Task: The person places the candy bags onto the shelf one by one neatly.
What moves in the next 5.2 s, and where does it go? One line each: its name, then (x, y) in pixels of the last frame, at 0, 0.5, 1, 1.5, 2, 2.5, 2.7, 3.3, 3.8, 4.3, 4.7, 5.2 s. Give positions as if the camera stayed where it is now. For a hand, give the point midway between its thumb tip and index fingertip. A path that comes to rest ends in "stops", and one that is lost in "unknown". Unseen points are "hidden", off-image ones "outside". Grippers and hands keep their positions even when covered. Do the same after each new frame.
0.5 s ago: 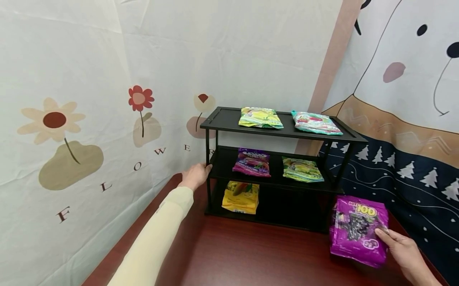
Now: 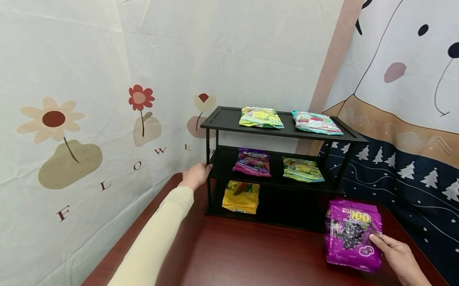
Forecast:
large purple grape candy bag: (354, 234) (333, 233) (313, 228) (298, 218) (296, 214) (297, 213) (297, 213) (297, 209) (297, 209) (296, 207) (297, 204) hidden
right hand: (366, 232) (343, 228) (321, 221) (309, 211) (306, 214) (290, 231) (294, 229) (291, 227) (289, 234) (289, 232) (288, 228) unknown

